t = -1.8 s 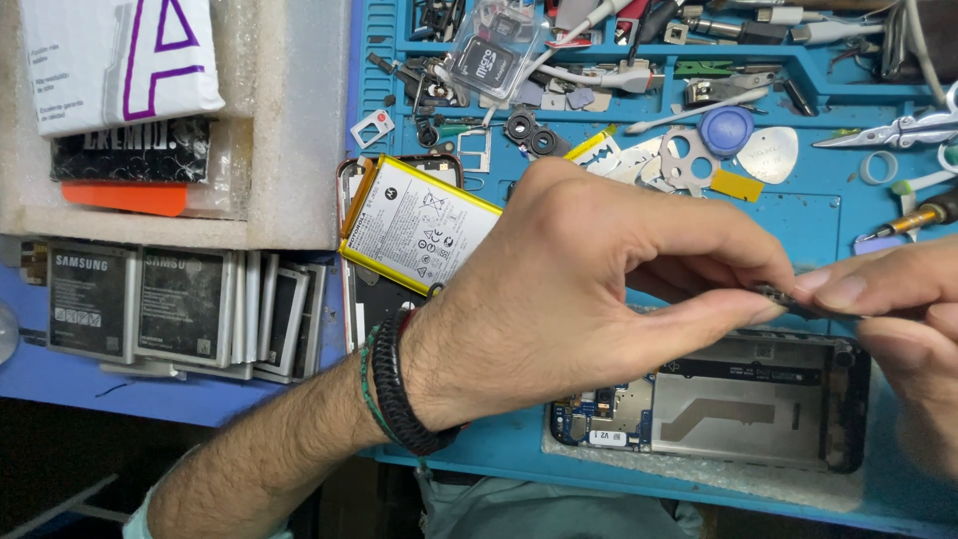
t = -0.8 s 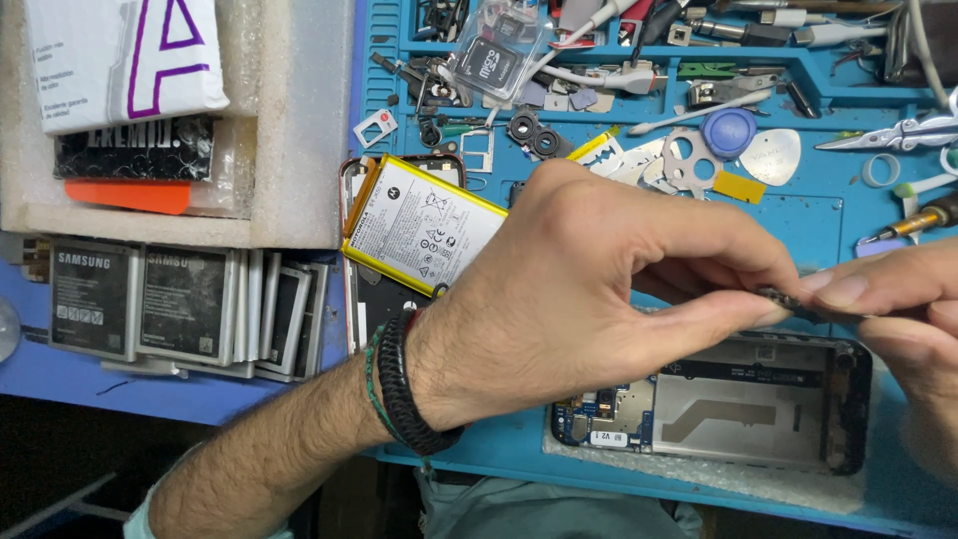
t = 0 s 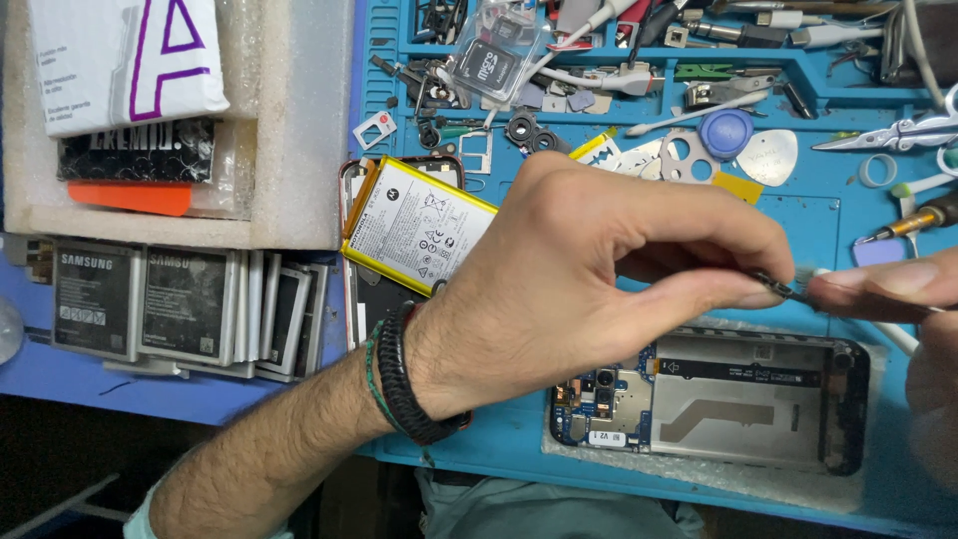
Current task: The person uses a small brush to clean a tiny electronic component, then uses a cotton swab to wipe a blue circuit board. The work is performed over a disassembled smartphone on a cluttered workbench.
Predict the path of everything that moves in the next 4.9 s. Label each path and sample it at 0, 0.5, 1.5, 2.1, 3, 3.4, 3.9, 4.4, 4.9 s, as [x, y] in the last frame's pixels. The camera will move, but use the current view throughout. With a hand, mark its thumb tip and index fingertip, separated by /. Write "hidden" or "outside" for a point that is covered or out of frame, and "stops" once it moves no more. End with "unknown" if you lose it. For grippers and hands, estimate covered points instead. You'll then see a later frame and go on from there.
small blue circuit board: [775, 284] [789, 309] [773, 195] [769, 267] [680, 297] stops
small white brush: [883, 325] [883, 325] hidden hidden [943, 334] outside outside outside outside
clear spray bottle: [7, 329] [7, 329] [7, 329] [7, 329] [7, 329] [7, 329] [7, 329] outside outside
metal scalpel: [876, 307] [894, 292] [944, 249] [769, 245] [771, 209] stops
left hand: [772, 288]/[780, 282] [780, 313]/[782, 295] [782, 225]/[772, 177] [804, 312]/[791, 277] [753, 272]/[778, 239] outside/[732, 523] outside outside outside
right hand: [948, 311]/[887, 273] [904, 225]/[880, 220] [796, 270]/[808, 230] [826, 284]/[888, 268] [951, 307]/outside [731, 466]/[770, 391] outside outside outside

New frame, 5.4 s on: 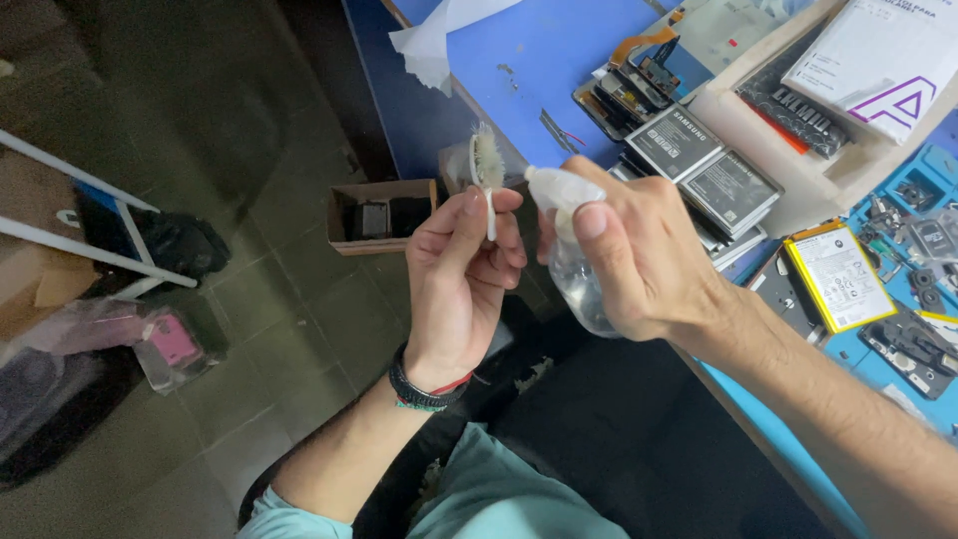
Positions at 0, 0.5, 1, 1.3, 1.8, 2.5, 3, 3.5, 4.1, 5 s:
small white brush: [485, 171] [474, 184] [673, 253] outside outside outside outside outside outside outside
clear spray bottle: [581, 258] [529, 66] [525, 97] stops
left hand: [476, 202]/[516, 201] [473, 207]/[500, 216] [622, 290]/[640, 302] outside outside outside outside outside outside outside
right hand: [591, 212]/[546, 243] outside/[572, 15] [821, 288]/[720, 231] outside outside outside outside outside outside outside

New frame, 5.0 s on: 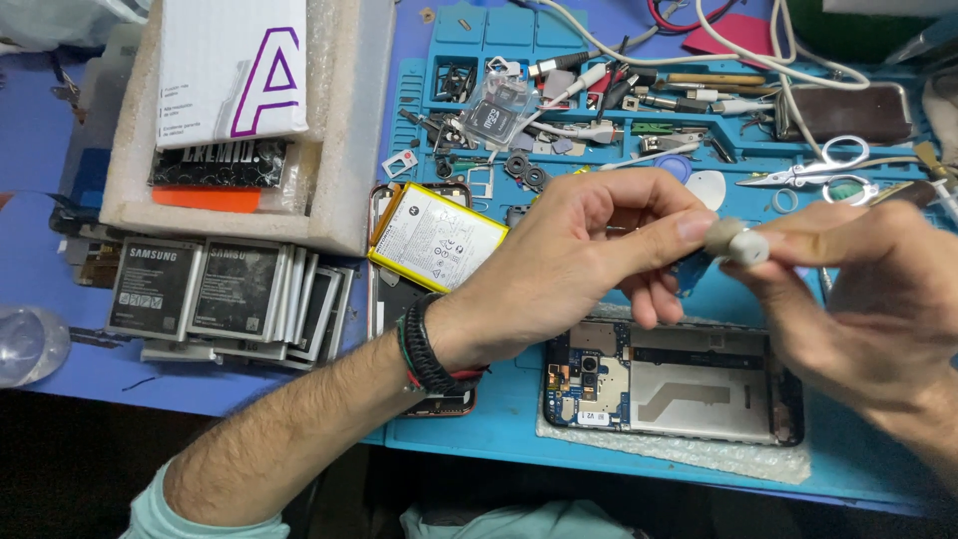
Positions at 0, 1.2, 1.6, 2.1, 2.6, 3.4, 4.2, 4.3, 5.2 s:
small blue circuit board: [695, 266] [713, 262] [729, 263] [723, 265] [728, 282] [712, 249] [708, 275] [708, 275] [737, 275]
small white brush: [738, 243] [775, 251] [821, 247] [809, 271] [773, 266] [785, 239] [749, 252] [745, 249] [774, 258]
left hand: [706, 227]/[709, 251] [725, 224]/[718, 247] [739, 229]/[730, 250] [734, 229]/[728, 247] [752, 239]/[740, 257] [718, 215]/[716, 243] [725, 228]/[722, 255] [722, 227]/[715, 254] [741, 233]/[734, 256]
right hand: [732, 253]/[775, 243] [772, 257]/[812, 242] [789, 217]/[773, 262] [795, 262]/[795, 242] [770, 233]/[818, 307] [779, 255]/[817, 248] [745, 264]/[779, 257] [747, 261]/[789, 252] [768, 260]/[768, 280]

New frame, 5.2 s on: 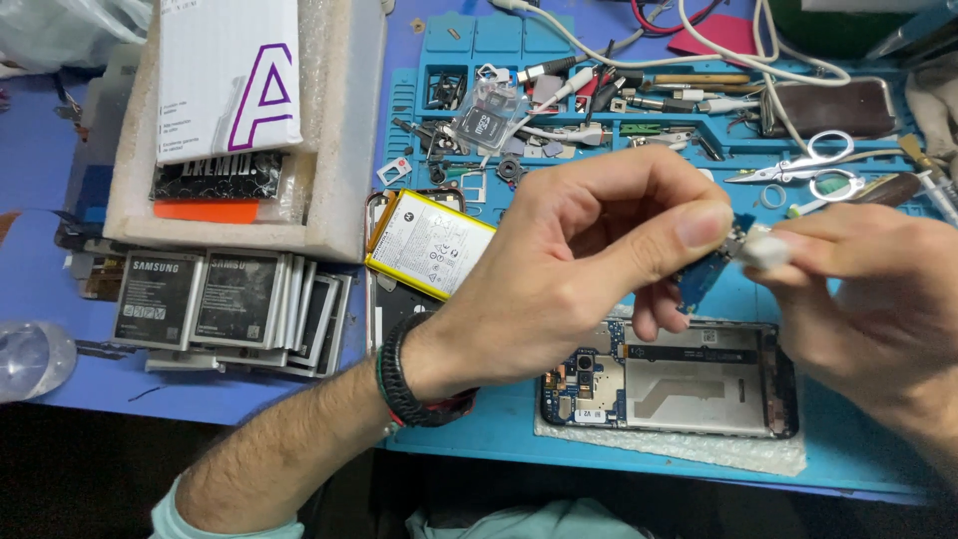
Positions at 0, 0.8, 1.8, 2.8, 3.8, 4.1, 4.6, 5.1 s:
small blue circuit board: [713, 266] [726, 277] [708, 280] [715, 296] [714, 280] [712, 283] [715, 280] [699, 275]
small white brush: [760, 249] [866, 279] [754, 261] [772, 273] [807, 278] [767, 279] [793, 271] [793, 259]
left hand: [715, 225]/[712, 248] [735, 238]/[738, 255] [721, 239]/[715, 259] [738, 251]/[737, 266] [719, 245]/[718, 264] [724, 243]/[717, 263] [727, 242]/[717, 263] [707, 234]/[702, 254]
right hand: [754, 251]/[755, 270] [846, 267]/[833, 279] [764, 246]/[824, 290] [769, 270]/[817, 297] [802, 268]/[802, 275] [768, 275]/[781, 285] [782, 266]/[841, 335] [803, 276]/[847, 321]

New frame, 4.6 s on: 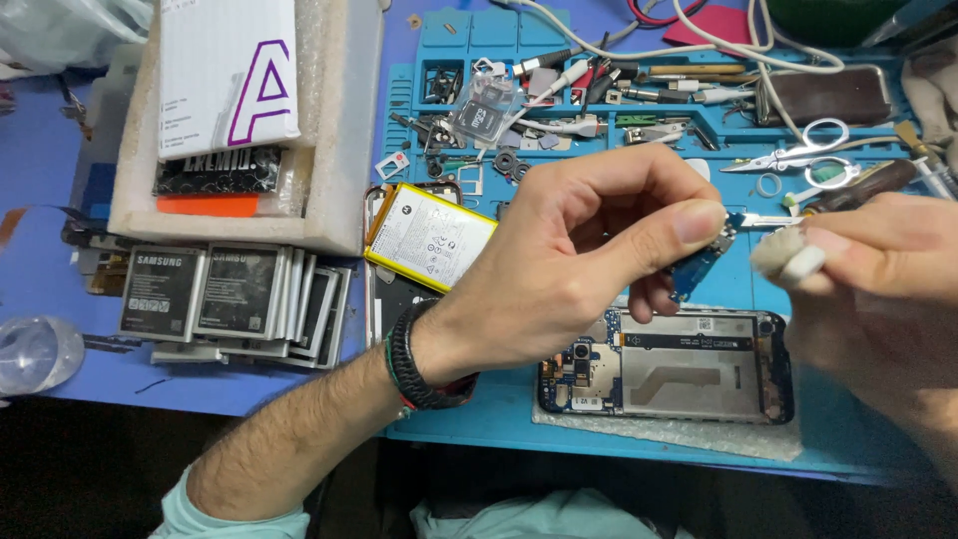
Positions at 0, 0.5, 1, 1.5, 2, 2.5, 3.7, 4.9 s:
small blue circuit board: [704, 259] [688, 255] [696, 257] [679, 253] [689, 283] [712, 250] [712, 266] [711, 263]
small white brush: [789, 256] [790, 245] [760, 228] [849, 177] [749, 217] [772, 214] [784, 230] [790, 226]
left hand: [713, 221]/[706, 244] [694, 214]/[691, 235] [700, 220]/[700, 242] [682, 215]/[691, 241] [690, 241]/[695, 265] [692, 246]/[702, 233] [669, 239]/[697, 239] [668, 235]/[699, 228]
right hand: [778, 251]/[837, 319] [800, 262]/[843, 306] [755, 229]/[817, 293] [810, 231]/[820, 256] [729, 277]/[730, 248] [749, 258]/[743, 234] [766, 291]/[755, 264] [771, 291]/[761, 260]

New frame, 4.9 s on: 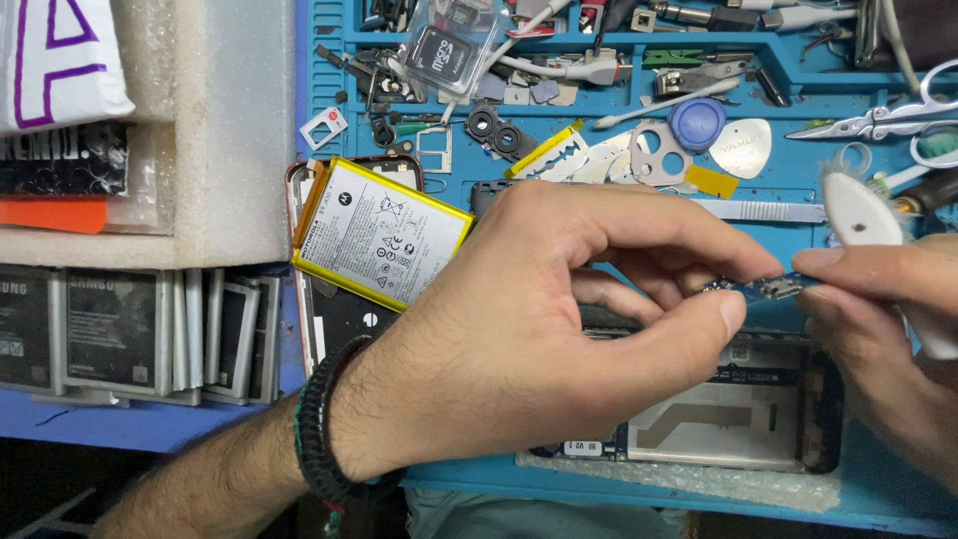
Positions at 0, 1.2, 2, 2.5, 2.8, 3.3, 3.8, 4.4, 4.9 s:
small blue circuit board: [760, 287] [728, 224] [736, 240] [738, 277] [732, 273] [714, 208] [771, 268] [809, 339] [750, 205]
small white brush: [864, 219] [854, 188] [816, 228] [803, 210] [797, 206] [886, 225] [905, 254] [838, 268] [946, 113]
left hand: [727, 305]/[775, 285] [710, 224]/[741, 182] [716, 238]/[748, 198] [735, 265]/[763, 233] [728, 259]/[757, 227] [688, 207]/[736, 148] [745, 267]/[780, 212] [794, 336]/[829, 291] [754, 255]/[757, 158]
right hand: [823, 302]/[815, 259] [919, 275]/[874, 190] [867, 276]/[888, 248] [838, 244]/[876, 233] [830, 231]/[862, 225] [920, 269]/[947, 250] [923, 262]/[850, 247] [883, 248]/[878, 236] outside/[941, 119]

